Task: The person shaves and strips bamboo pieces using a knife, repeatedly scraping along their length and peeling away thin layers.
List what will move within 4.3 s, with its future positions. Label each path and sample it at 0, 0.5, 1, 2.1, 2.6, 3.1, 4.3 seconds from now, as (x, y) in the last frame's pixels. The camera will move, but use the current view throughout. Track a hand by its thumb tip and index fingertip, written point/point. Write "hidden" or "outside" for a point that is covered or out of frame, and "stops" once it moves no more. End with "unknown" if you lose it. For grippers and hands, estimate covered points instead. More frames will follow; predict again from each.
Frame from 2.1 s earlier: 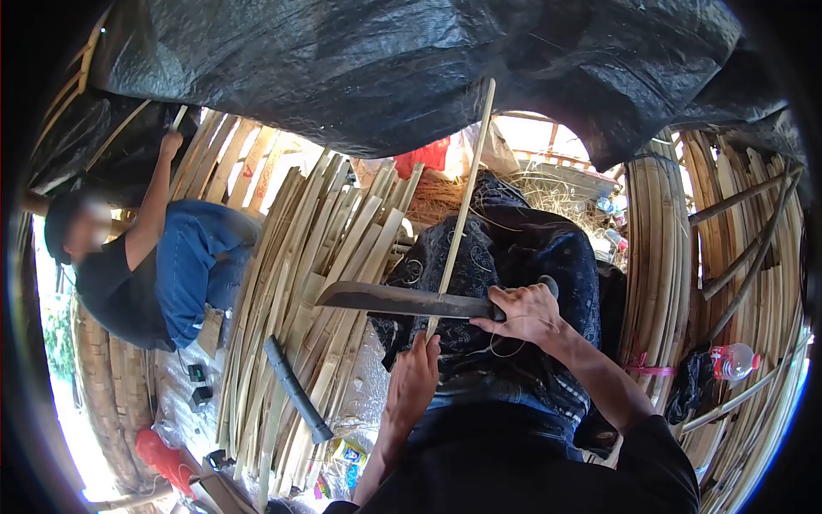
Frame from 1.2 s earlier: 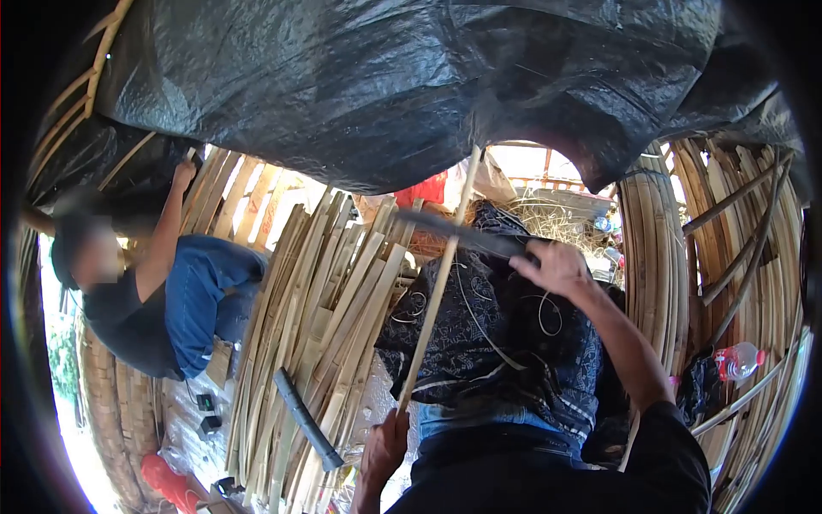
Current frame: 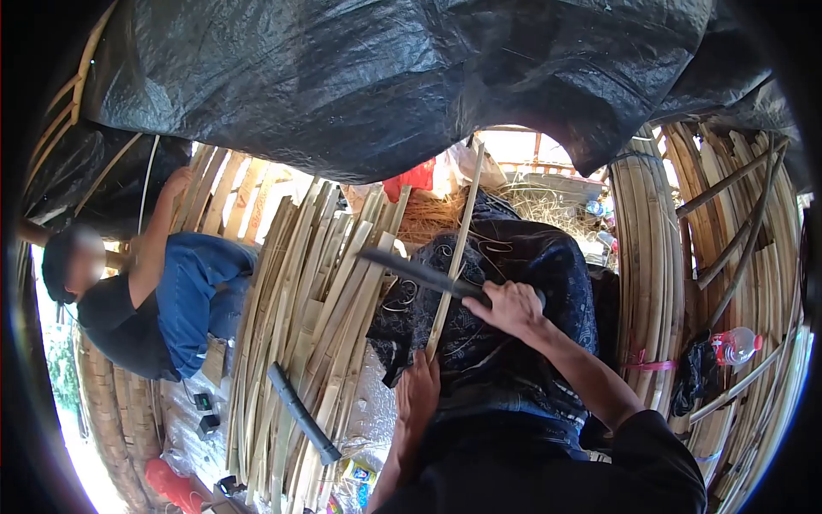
long pale bamboo strip: (453, 272) (428, 272) (429, 269) (423, 245) (426, 260) (464, 278) (418, 331)
machete with dark handle: (443, 283) (423, 317) (477, 226) (516, 196) (458, 266) (432, 325) (424, 273)
left hand: (434, 357)/(422, 360) (417, 376)/(410, 380) (407, 403)/(401, 405) (405, 398)/(392, 391) (411, 380)/(403, 385) (443, 356)/(425, 350) (389, 456)/(381, 465)
right hand: (467, 302)/(494, 294) (458, 328)/(485, 313) (507, 261)/(532, 251) (550, 256)/(547, 238) (505, 310)/(527, 295) (460, 345)/(484, 332) (456, 295)/(479, 288)

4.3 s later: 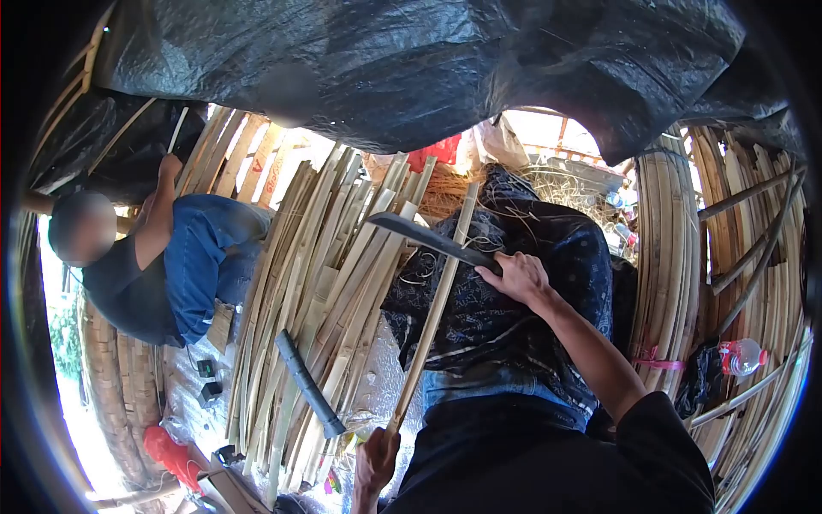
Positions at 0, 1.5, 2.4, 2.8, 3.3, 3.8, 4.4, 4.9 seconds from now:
long pale bamboo strip: (437, 306) (510, 301) (503, 285) (503, 287) stops
machete with dark handle: (447, 247) (570, 236) (566, 213) stops
left hand: (397, 434)/(387, 443) (465, 371)/(462, 359) (463, 369)/(457, 362) stops
right hand: (478, 271)/(501, 267) (575, 198)/(554, 197) (578, 193)/(573, 201) stops

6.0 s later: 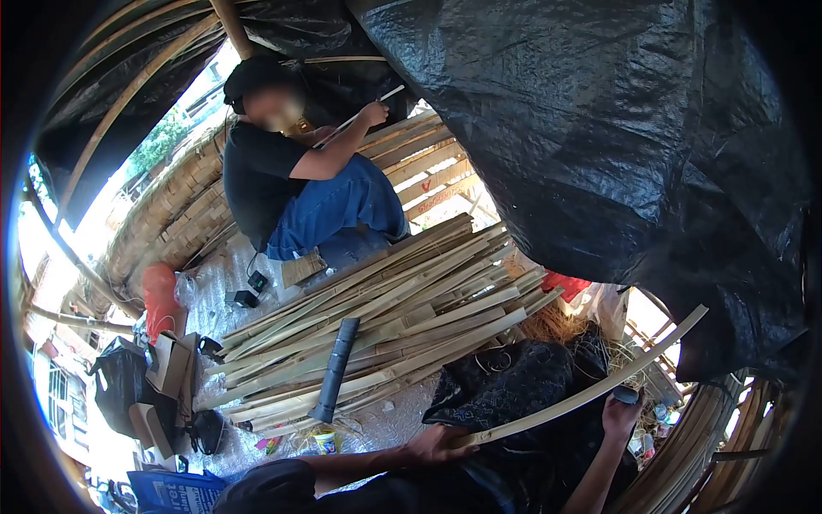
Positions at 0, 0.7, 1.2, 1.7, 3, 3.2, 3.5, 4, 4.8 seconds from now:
long pale bamboo strip: (546, 415) (553, 381) (563, 362) (565, 360) (501, 402) (490, 406) (489, 406) (536, 367) (541, 363)
machete with dark handle: (625, 392) (620, 394) (622, 393) (613, 396) (594, 361) (578, 357) (577, 361) (502, 378) (501, 390)
left hand: (476, 450)/(467, 445) (475, 436)/(463, 427) (512, 430)/(510, 420) (517, 413)/(507, 407) (475, 432)/(476, 399) (463, 433)/(457, 416) (475, 424)/(466, 409) (499, 414)/(487, 408) (497, 409)/(494, 397)
right hand: (643, 387)/(632, 382) (641, 386)/(628, 381) (622, 383)/(622, 374) (625, 386)/(621, 381) (569, 407)/(575, 388) (558, 407)/(564, 391) (559, 408)/(567, 384) (519, 415)/(541, 378) (509, 412)/(542, 378)

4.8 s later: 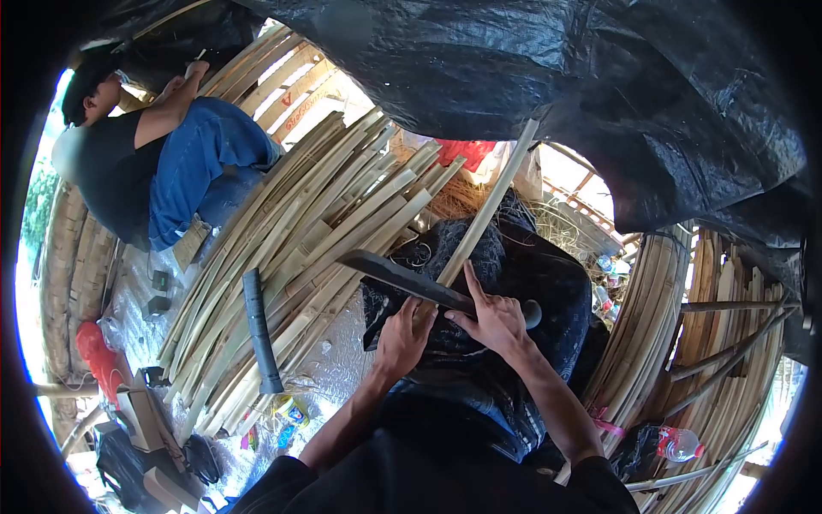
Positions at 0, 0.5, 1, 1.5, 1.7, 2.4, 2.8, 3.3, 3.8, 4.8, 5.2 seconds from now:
long pale bamboo strip: (465, 247) (475, 247) (452, 277) (469, 241) (450, 229) (493, 221) (498, 209) (500, 225) (479, 251) (469, 256) (456, 253)
machete with dark handle: (430, 290) (436, 287) (443, 271) (438, 277) (426, 255) (512, 209) (500, 245) (562, 187) (566, 179) (601, 216) (598, 203)
left hand: (434, 313)/(425, 300) (441, 313)/(430, 300) (399, 370)/(388, 369) (423, 332)/(414, 333) (407, 333)/(397, 334) (425, 344)/(414, 350) (424, 343)/(413, 346) (404, 368)/(394, 362) (381, 377)/(380, 377) (403, 380)/(386, 353) (405, 368)/(391, 346)
right hand: (449, 311)/(472, 263) (453, 306)/(481, 303) (454, 293)/(485, 295) (455, 296)/(486, 286) (451, 277)/(484, 267) (526, 245)/(557, 239) (525, 264)/(559, 261) (575, 222)/(598, 233) (574, 210)/(588, 220) (595, 245)/(605, 249) (602, 225)/(609, 227)

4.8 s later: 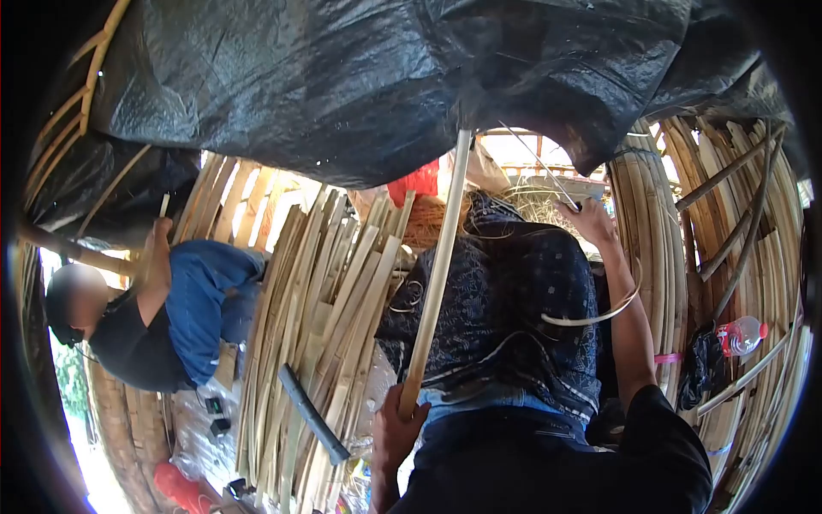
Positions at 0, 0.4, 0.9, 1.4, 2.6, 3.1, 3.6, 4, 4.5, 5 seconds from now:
long pale bamboo strip: (439, 276) (427, 280) (423, 278) (424, 270) (445, 267) (445, 276) (472, 268) (454, 255) (457, 248) (461, 254)
machete with dark handle: (550, 173) (543, 163) (623, 162) (559, 192) (420, 344) (455, 256) (488, 206) (456, 294) (461, 260) (474, 237)
left hand: (431, 405)/(408, 388) (427, 394)/(409, 380) (423, 384)/(405, 370) (419, 365)/(418, 358) (435, 360)/(437, 381) (434, 376)/(433, 401) (440, 395)/(440, 416) (439, 378)/(435, 393) (437, 378)/(435, 398) (443, 384)/(439, 402)
right hand: (557, 202)/(572, 200) (556, 180)/(565, 178) (592, 181)/(598, 169) (573, 216)/(581, 225) (449, 350)/(475, 321) (478, 285)/(505, 271) (508, 243)/(534, 239) (484, 299)/(514, 275) (487, 292)/(516, 270) (500, 268)/(527, 254)

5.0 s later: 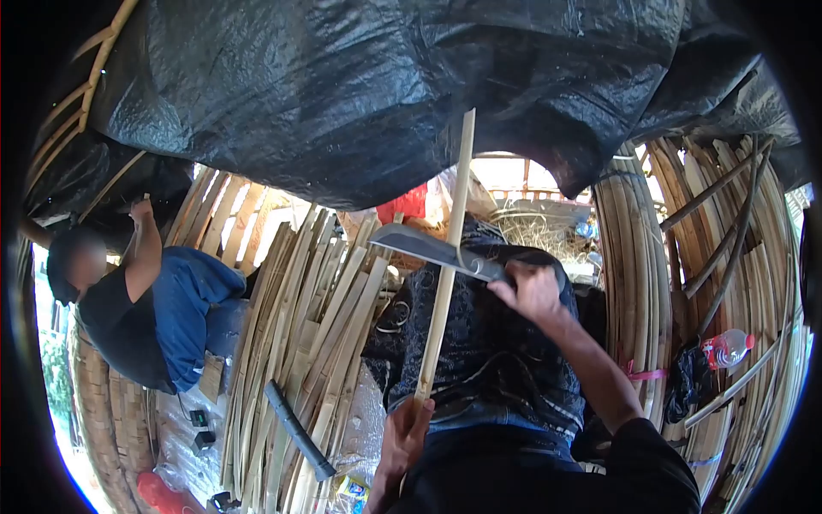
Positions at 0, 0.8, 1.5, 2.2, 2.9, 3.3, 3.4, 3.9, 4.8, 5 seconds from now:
long pale bamboo strip: (447, 276) (442, 256) (424, 287) (422, 315) (411, 349) (412, 340) (411, 345) (406, 353) (428, 310) (427, 303)
machete with dark handle: (460, 260) (437, 340) (421, 366) (419, 346) (420, 344) (414, 333) (415, 331) (417, 330) (456, 248) (454, 259)
left hand: (429, 402)/(424, 419) (430, 376)/(422, 381) (420, 381)/(416, 380) (425, 387)/(420, 379) (405, 426)/(398, 437) (408, 422)/(403, 434) (409, 426)/(404, 438) (402, 453)/(398, 463) (404, 426)/(401, 444) (408, 409)/(407, 429)
right hand: (485, 290)/(511, 276) (465, 347)/(492, 319) (443, 374)/(471, 353) (434, 358)/(461, 347) (433, 355)/(464, 344) (434, 345)/(462, 332) (434, 345)/(462, 330) (436, 343)/(462, 326) (469, 256)/(481, 292) (465, 278)/(478, 305)

